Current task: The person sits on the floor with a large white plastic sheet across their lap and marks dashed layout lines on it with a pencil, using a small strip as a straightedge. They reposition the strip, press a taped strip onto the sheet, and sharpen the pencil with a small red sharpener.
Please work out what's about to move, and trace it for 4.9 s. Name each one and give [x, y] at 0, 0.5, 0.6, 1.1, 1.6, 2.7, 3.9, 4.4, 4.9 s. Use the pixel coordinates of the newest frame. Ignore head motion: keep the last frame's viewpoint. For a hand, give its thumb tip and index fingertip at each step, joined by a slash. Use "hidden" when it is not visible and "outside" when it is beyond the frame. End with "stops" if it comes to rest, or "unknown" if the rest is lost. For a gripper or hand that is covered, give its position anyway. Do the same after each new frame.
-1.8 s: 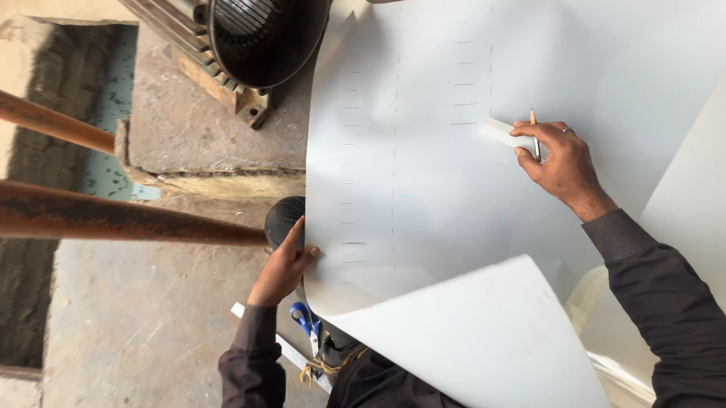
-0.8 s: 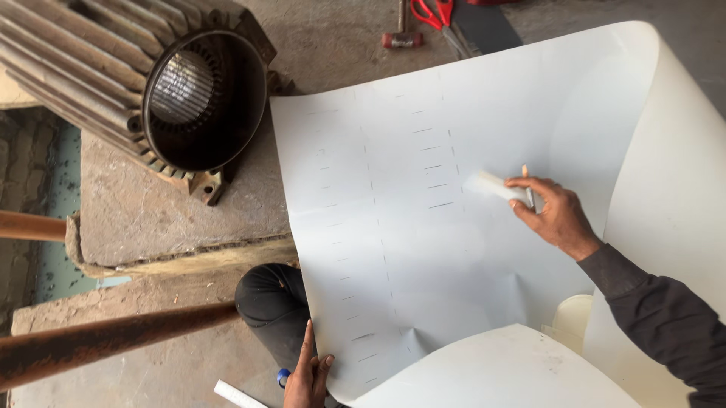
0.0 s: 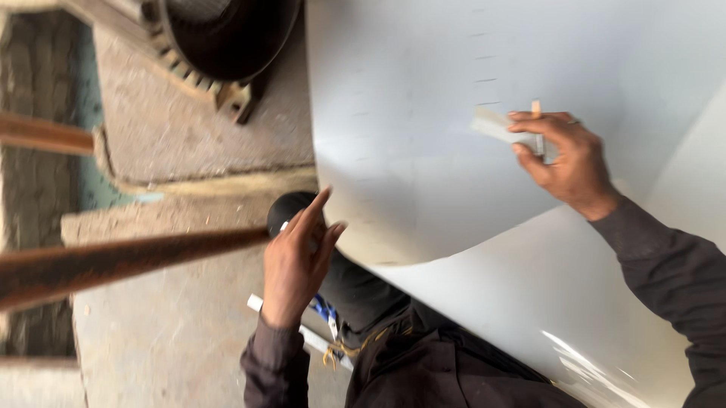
large white plastic sheet: [522, 170] [509, 200] [509, 200] [513, 171] [512, 149] [481, 107] stops
small translucent template strip: [505, 128] [487, 177] [496, 170] [556, 55] [582, 32] [442, 112] [469, 107] stops
pencil: [539, 128] [517, 177] [531, 172] [587, 66] [615, 43] [463, 132] [525, 138] [528, 133] [531, 127]
left hand: [342, 229]/[324, 188] [404, 218]/[408, 172] [410, 208]/[416, 161] [372, 104]/[353, 66] [327, 46]/[319, 45] [435, 167]/[425, 127] [436, 172]/[429, 129] [441, 172]/[431, 128] [443, 170]/[432, 126]
right hand: [517, 148]/[518, 133] [509, 187]/[503, 180] [520, 179]/[515, 170] [567, 83]/[569, 63] [588, 67]/[593, 45] [462, 141]/[455, 142] [502, 147]/[506, 128] [505, 143]/[509, 128] [504, 141]/[511, 126]

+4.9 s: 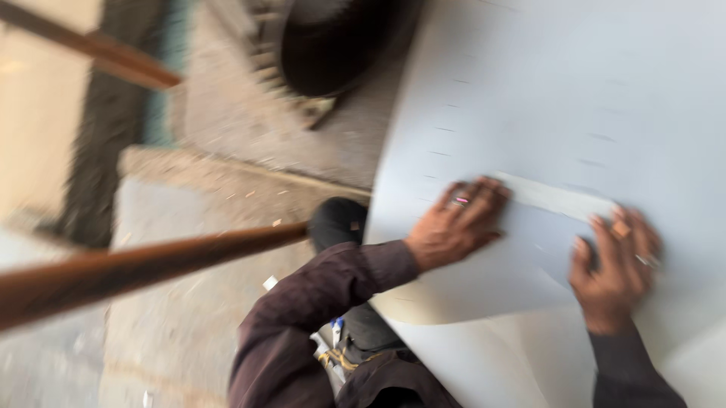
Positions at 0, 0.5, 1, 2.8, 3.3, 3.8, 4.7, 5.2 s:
large white plastic sheet: [556, 227] [556, 227] [556, 227] [556, 227] [556, 227] [556, 227] [591, 225] [617, 233]
small translucent template strip: [556, 198] [541, 208] [549, 204] [554, 207] stops
ribbed metal motor housing: [306, 45] [306, 45] [306, 45] outside outside outside [304, 57] [304, 57]
left hand: [500, 238]/[505, 191] [496, 246]/[503, 199] [498, 243]/[504, 197] outside outside outside [431, 84]/[418, 82] [403, 102]/[391, 97]
right hand: [581, 235]/[596, 221] [580, 243]/[591, 223] [579, 238]/[592, 221] outside unknown

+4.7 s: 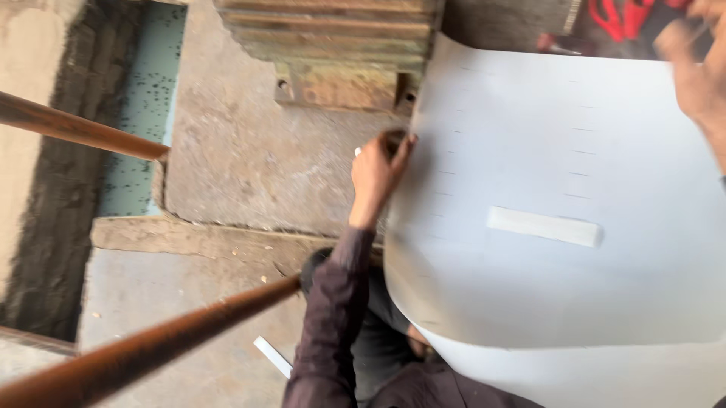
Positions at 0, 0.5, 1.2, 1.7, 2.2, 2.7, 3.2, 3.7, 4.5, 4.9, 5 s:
large white plastic sheet: [567, 244] [580, 235] [517, 261] [508, 309] [513, 275] [502, 261] [506, 269] [506, 269] [483, 289] [495, 303] [502, 266]
small translucent template strip: [544, 226] [544, 226] [544, 226] [544, 226] [518, 219] [492, 214] [467, 208] [465, 225] [445, 162] [465, 171] [458, 173]
pencil: hidden hidden [497, 195] [483, 228] [470, 233] [458, 237] [446, 241] [487, 248] [486, 210] [496, 221] [493, 225]
left hand: [409, 135]/[397, 134] [391, 155]/[379, 151] [383, 375]/[383, 334] outside [395, 271]/[404, 226] [404, 252]/[389, 193] [398, 267]/[401, 230] [427, 293]/[421, 239] outside outside outside
right hand: [657, 29]/[654, 35] [695, 45]/[696, 54] [472, 209]/[487, 173] [456, 263]/[467, 227] [458, 326]/[457, 314] [468, 313]/[465, 305] [449, 236]/[448, 231] [466, 256]/[477, 242] [481, 219]/[487, 213] [483, 234]/[487, 220] [480, 238]/[484, 225]

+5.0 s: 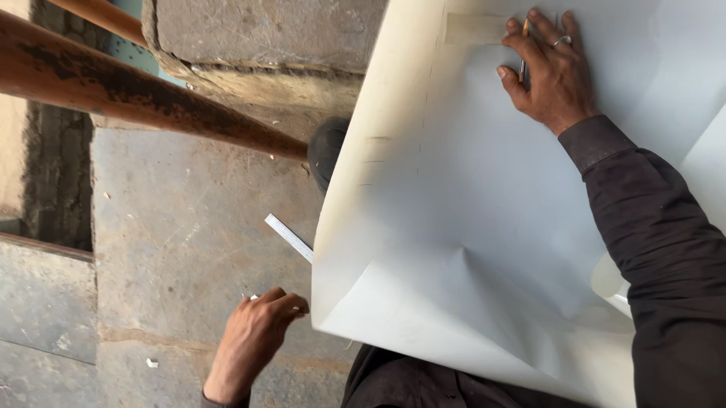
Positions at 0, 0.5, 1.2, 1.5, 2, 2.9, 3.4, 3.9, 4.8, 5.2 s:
small translucent template strip: [482, 29] [495, 36] [489, 46] [509, 18] stops
pencil: [524, 51] [515, 54] [521, 74] [540, 50] [552, 55] [547, 65] [547, 69] [548, 64] [566, 60] [564, 62]
left hand: [301, 312]/[307, 301] [476, 60]/[479, 28] [461, 113]/[450, 65] [472, 75]/[465, 23] [478, 64]/[466, 19] [475, 75]/[477, 36] [475, 73]/[474, 35] [471, 70]/[474, 35] stops
right hand: [507, 71]/[513, 54] [495, 71]/[501, 41] [493, 99]/[503, 60] [503, 77]/[521, 37] [518, 68]/[539, 39] [514, 78]/[534, 54] [514, 81]/[535, 55] [516, 76]/[533, 52] [536, 65]/[548, 52] [537, 62]/[547, 50]

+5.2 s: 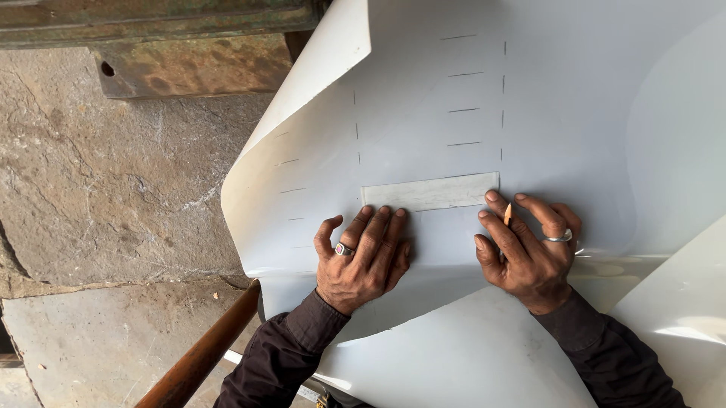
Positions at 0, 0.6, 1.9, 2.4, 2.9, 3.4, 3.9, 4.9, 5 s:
small translucent template strip: [431, 193] [432, 192] [437, 187] [436, 190] [435, 190] [435, 203] [434, 213] [436, 223] [434, 207]
pencil: [505, 230] [508, 226] [510, 222] [509, 225] [509, 223] [512, 230] [514, 239] [518, 242] [511, 231]
left hand: [403, 240]/[400, 212] [404, 239]/[402, 211] [409, 236]/[403, 205] [406, 238]/[403, 207] [403, 237]/[402, 208] [403, 242]/[403, 220] [401, 244]/[402, 229] [398, 250]/[404, 237] [399, 246]/[403, 229]
right hand: [476, 231]/[485, 209] [479, 229]/[488, 207] [482, 223]/[490, 205] [481, 225]/[490, 210] [480, 225]/[488, 209] [487, 233]/[488, 219] [493, 244]/[491, 230] [494, 243]/[491, 232] [489, 234]/[489, 221]

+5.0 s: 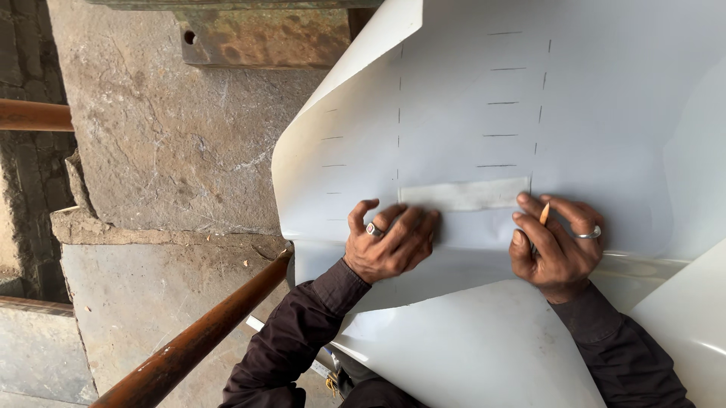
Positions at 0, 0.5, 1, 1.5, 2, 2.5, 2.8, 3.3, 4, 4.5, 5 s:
small translucent template strip: [465, 195] [466, 182] [467, 182] [472, 179] [472, 178] [472, 178] [471, 178] [466, 183] stops
left hand: [427, 230]/[433, 213] [428, 221]/[432, 197] [426, 221]/[429, 196] [432, 218]/[431, 193] [431, 218]/[431, 193] [430, 218]/[431, 193] [429, 218]/[430, 191] [455, 230]/[440, 184] [477, 239]/[466, 184] [475, 237]/[465, 183] [479, 238]/[472, 178]
right hand: [517, 225]/[518, 214] [514, 217]/[520, 204] [513, 217]/[519, 207] [518, 218]/[526, 202] [518, 218]/[526, 202] [518, 216]/[526, 202] [517, 214]/[525, 202] [514, 217]/[520, 207] [514, 222]/[517, 211] [513, 218]/[517, 208] [514, 217]/[523, 204]

